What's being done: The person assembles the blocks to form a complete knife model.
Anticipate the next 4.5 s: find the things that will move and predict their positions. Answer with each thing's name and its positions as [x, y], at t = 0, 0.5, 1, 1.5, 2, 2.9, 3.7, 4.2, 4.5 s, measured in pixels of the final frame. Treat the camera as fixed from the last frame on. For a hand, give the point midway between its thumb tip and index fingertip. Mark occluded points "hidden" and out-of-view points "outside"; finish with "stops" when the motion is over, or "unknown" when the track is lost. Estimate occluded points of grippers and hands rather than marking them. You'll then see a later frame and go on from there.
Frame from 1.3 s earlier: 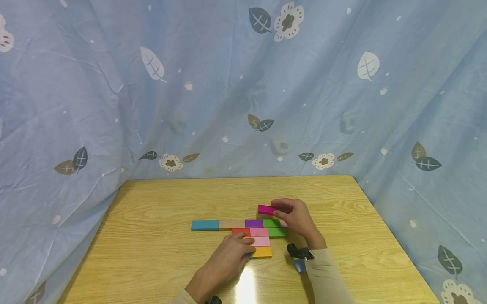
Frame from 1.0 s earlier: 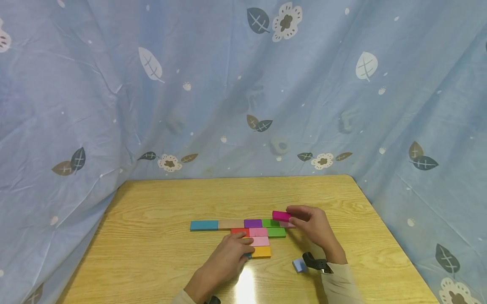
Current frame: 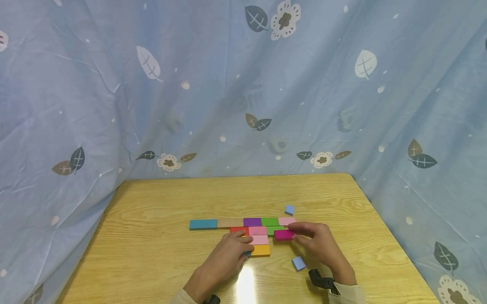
right hand: [292, 235] [285, 237] [283, 239] [283, 238] [289, 223] [296, 205] [294, 209] [295, 208] [300, 208]

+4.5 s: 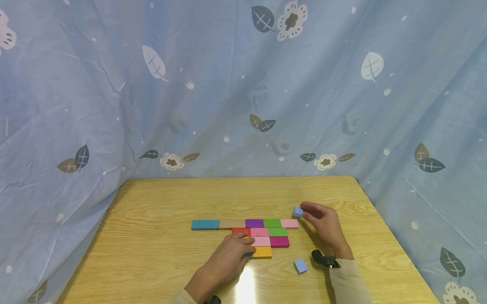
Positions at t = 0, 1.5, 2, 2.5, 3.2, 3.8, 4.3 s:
light blue square block: [298, 212] [292, 231] stops
right hand: [303, 210] [295, 230] [294, 231] [293, 231] [308, 243] [305, 262] [304, 266]

